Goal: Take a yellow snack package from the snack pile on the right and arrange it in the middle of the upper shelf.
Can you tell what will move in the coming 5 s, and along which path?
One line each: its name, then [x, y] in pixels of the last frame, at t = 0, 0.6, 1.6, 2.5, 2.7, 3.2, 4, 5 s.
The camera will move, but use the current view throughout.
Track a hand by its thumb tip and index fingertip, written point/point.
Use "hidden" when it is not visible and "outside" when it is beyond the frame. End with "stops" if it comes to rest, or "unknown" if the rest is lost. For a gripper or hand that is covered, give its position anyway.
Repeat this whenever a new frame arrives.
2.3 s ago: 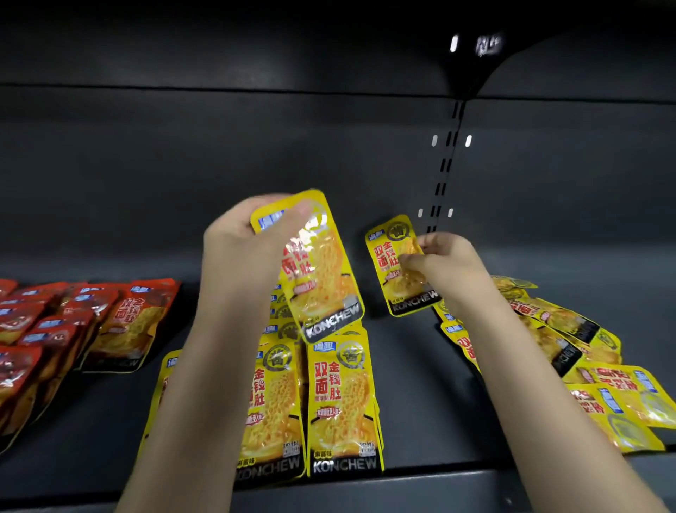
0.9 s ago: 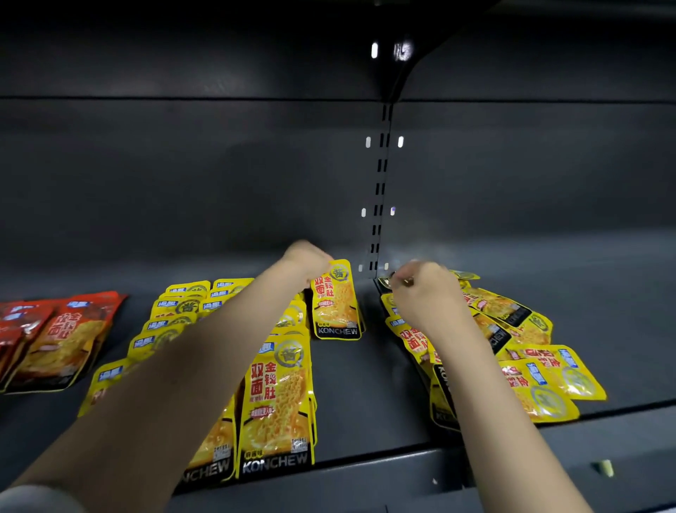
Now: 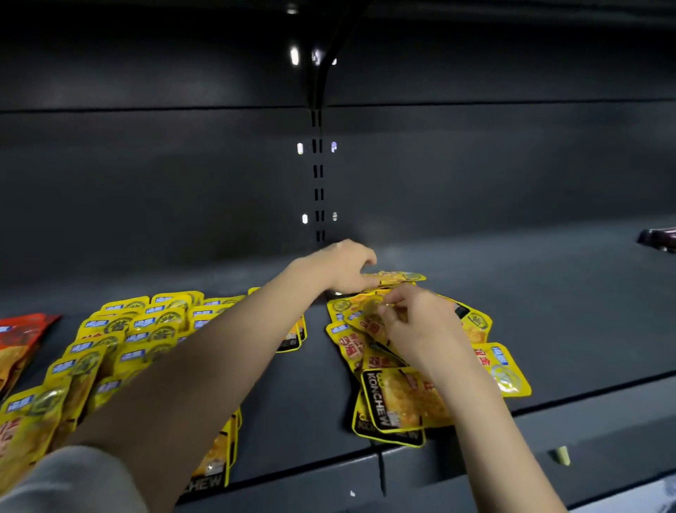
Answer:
yellow snack package: [393, 278] [391, 271] [272, 308] [132, 322] [74, 297] [70, 310] [88, 301] [260, 340]
yellow snack package: hidden [391, 284] [358, 283] [332, 279] [318, 279] [293, 313] [272, 332] [272, 295]
left hand: [376, 280]/[370, 262] [377, 270]/[367, 273] [248, 294]/[263, 318] [212, 311]/[217, 306] [157, 267]/[173, 309] [176, 323]/[138, 299] [142, 305]/[95, 292] [268, 333]/[255, 314]
right hand: [382, 297]/[383, 295] [437, 296]/[432, 288] [388, 282]/[379, 282] [343, 288]/[311, 264] [322, 280]/[303, 255] [294, 305]/[330, 244] [280, 315]/[296, 323] [372, 291]/[369, 304]

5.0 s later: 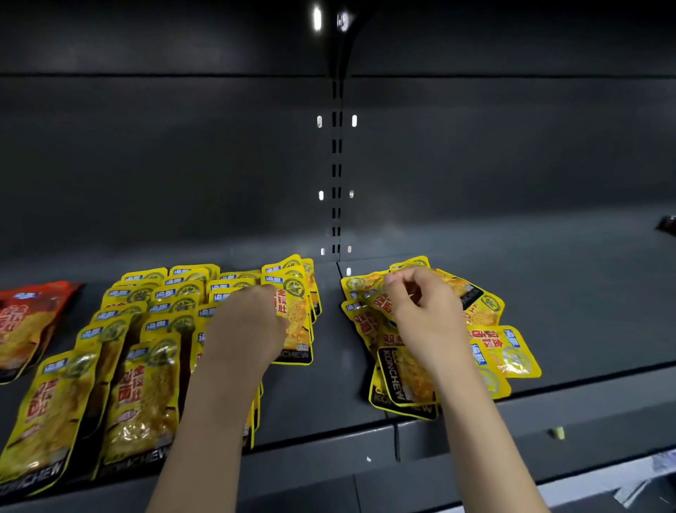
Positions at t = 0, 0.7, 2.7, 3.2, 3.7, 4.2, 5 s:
yellow snack package: [382, 304] [411, 315] hidden [177, 307] [206, 327] [284, 346] [300, 357]
yellow snack package: [456, 288] [456, 288] [373, 304] [302, 331] [296, 345] hidden hidden
left hand: [285, 309]/[272, 290] [421, 309]/[395, 274] unknown
right hand: [390, 272]/[386, 285] [440, 297]/[434, 304] [339, 276]/[376, 273] [305, 303]/[314, 306] [305, 308]/[325, 305] [367, 305]/[359, 309] [440, 278]/[432, 286]

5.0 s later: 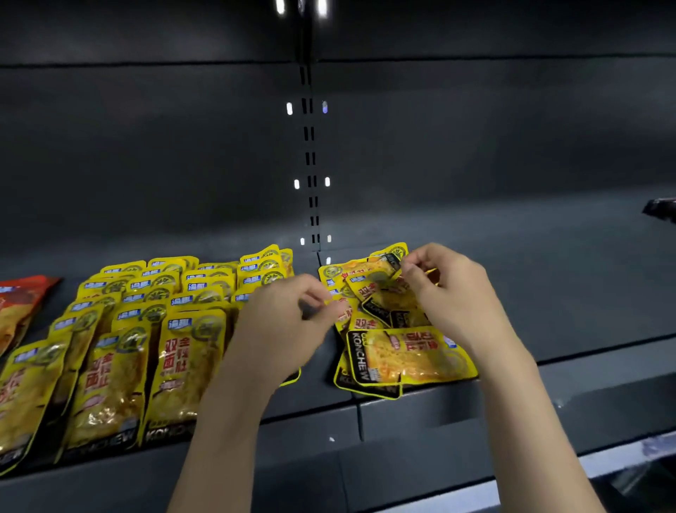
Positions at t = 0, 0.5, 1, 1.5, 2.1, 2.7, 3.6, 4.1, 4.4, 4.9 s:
yellow snack package: [410, 355] [439, 357] [403, 282] [354, 297] [211, 294] [87, 291] [262, 349] [266, 366] stops
yellow snack package: [472, 333] [472, 333] [453, 332] [447, 331] [399, 299] [272, 341] [294, 357] [294, 357] hidden hidden
left hand: [344, 303]/[333, 301] [442, 370]/[407, 316] [381, 272]/[351, 288] [335, 283]/[343, 284] [202, 288]/[210, 301] [89, 292]/[82, 319] [239, 329]/[235, 350] [246, 312]/[221, 332] [349, 243]/[328, 231] [378, 282]/[357, 253]
right hand: [409, 260]/[402, 268] [453, 274]/[442, 280] [437, 296]/[442, 287] [460, 356]/[466, 322] [399, 283]/[406, 236] [257, 302]/[283, 296] [314, 277]/[317, 274] [340, 274]/[340, 272] [394, 275]/[386, 275] [435, 275]/[428, 273]

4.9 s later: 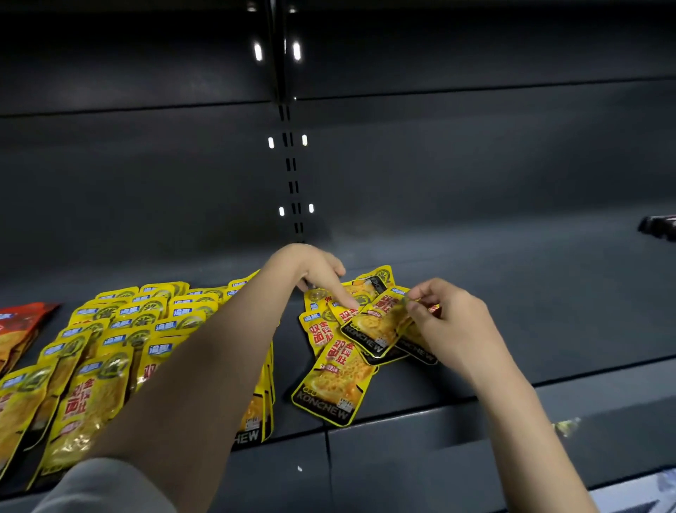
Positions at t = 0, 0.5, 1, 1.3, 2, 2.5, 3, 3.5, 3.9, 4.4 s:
yellow snack package: [351, 292] [345, 277] [291, 254] [282, 279] [238, 263] [239, 279] [202, 296] [190, 301] [227, 281] [224, 256]
yellow snack package: [378, 276] [376, 280] [373, 284] [369, 285] [368, 227] [360, 296] [338, 265] [310, 261] [321, 285] [313, 259]
left hand: [359, 306]/[343, 276] [357, 291]/[329, 289] [281, 248]/[280, 234] [292, 291]/[272, 261] [225, 265]/[213, 263] [238, 273]/[223, 282] [171, 263]/[155, 303] [157, 286]/[138, 320] [203, 256]/[187, 294] [199, 231]/[191, 261]
right hand: [409, 299]/[403, 297] [394, 266]/[390, 266] [359, 281]/[391, 271] [356, 291]/[381, 276] [396, 186]/[391, 189] [359, 256]/[347, 260] [340, 214]/[340, 245] [322, 235]/[324, 230] [324, 264]/[330, 270] [328, 227]/[331, 241]

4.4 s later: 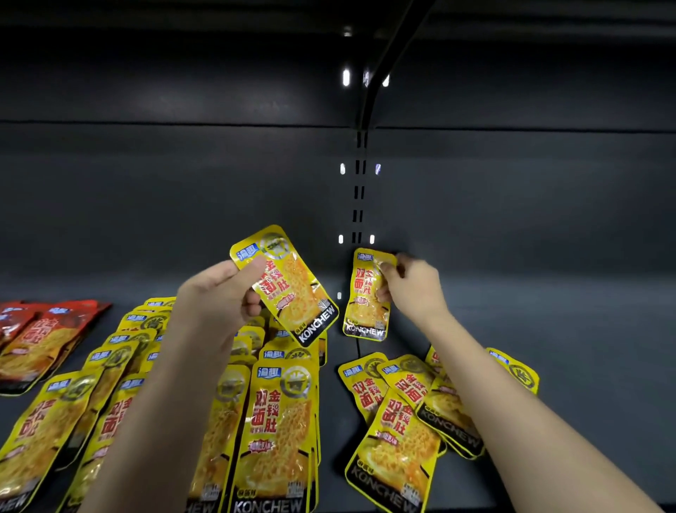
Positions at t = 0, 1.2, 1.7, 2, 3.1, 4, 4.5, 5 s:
yellow snack package: [284, 286] [356, 308] [361, 332] [362, 325] stops
yellow snack package: [370, 294] [376, 337] hidden hidden hidden hidden hidden hidden
yellow snack package: [365, 386] [365, 386] [365, 386] [365, 386] [365, 387] [348, 343] [337, 349] [327, 341]
yellow snack package: [454, 410] [454, 410] [454, 410] [454, 410] [454, 410] [454, 410] [475, 417] [489, 426]
left hand: [263, 255]/[250, 287] [343, 275]/[332, 268] [347, 310]/[344, 310] [363, 291]/[355, 290] [379, 373]/[356, 356] [295, 289]/[306, 316] [332, 324]/[297, 295] [325, 318]/[268, 299]
right hand: [388, 261]/[390, 277] [402, 274]/[393, 276] [399, 285]/[396, 289] [404, 269]/[400, 274] [467, 345]/[462, 356] [437, 351]/[452, 351] [437, 379]/[483, 359] [443, 394]/[478, 359]

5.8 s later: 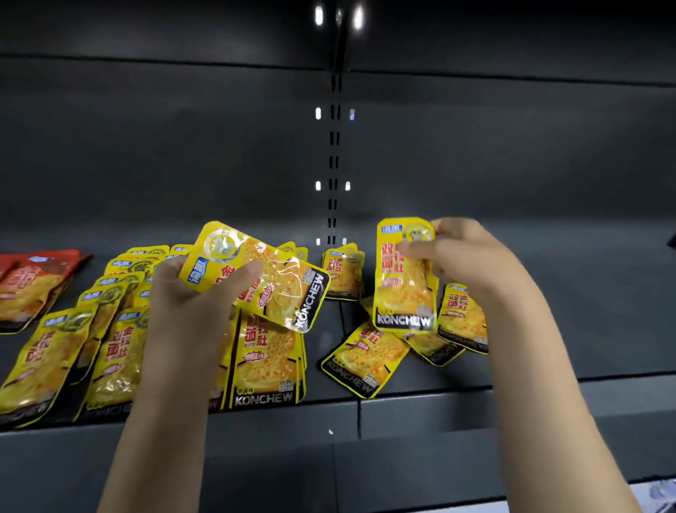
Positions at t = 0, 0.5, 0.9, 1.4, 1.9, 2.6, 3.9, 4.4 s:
yellow snack package: [256, 276] [194, 302] [205, 301] [263, 268] [343, 270] [352, 290] [427, 285] [427, 285]
yellow snack package: [406, 275] [342, 283] [345, 284] [345, 281] [365, 294] [365, 294] hidden hidden
yellow snack package: [365, 359] [365, 359] [365, 359] [365, 359] [365, 359] [365, 359] [384, 316] [271, 280]
yellow snack package: [428, 341] [428, 341] [428, 341] [428, 341] [428, 341] [414, 324] [478, 309] [429, 293]
left hand: [259, 255]/[229, 258] [213, 270]/[192, 280] [223, 277]/[202, 279] [271, 242]/[274, 246] [354, 251]/[335, 258] [342, 278]/[321, 275] [402, 288]/[375, 307] [273, 256]/[262, 270]
right hand: [396, 248]/[408, 246] [332, 268]/[353, 263] [332, 268]/[352, 269] [344, 249]/[362, 244] [397, 274]/[400, 269] [379, 319]/[396, 289] [456, 302]/[468, 313] [410, 287]/[414, 296]

